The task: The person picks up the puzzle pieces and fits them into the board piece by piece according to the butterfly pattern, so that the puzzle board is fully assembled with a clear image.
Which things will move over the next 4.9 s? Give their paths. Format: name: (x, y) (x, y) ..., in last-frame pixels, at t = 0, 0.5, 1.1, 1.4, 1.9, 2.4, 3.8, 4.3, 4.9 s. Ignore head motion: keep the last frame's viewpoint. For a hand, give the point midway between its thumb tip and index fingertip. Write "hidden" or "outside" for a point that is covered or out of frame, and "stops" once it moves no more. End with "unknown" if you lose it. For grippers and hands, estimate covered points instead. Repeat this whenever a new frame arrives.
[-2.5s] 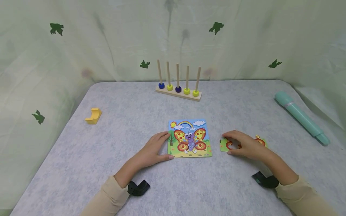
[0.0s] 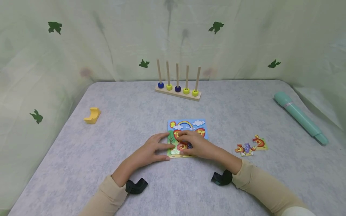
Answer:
purple butterfly body puzzle piece: (245, 149) (245, 149) (245, 149) (245, 149) (245, 149) (245, 151) (192, 147) (189, 148) (189, 148)
right hand: (172, 145) (173, 146) (211, 139) (231, 142) (235, 150) (235, 153) (180, 147) (178, 149) (183, 148)

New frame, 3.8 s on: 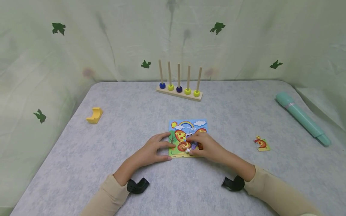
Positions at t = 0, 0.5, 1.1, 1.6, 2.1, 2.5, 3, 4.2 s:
red wing corner puzzle piece: (262, 143) (262, 143) (262, 143) (262, 143) (262, 143) (262, 143) (263, 145) (206, 144)
right hand: (181, 147) (180, 149) (184, 148) (216, 136) (254, 137) (256, 142) (256, 144) (202, 143)

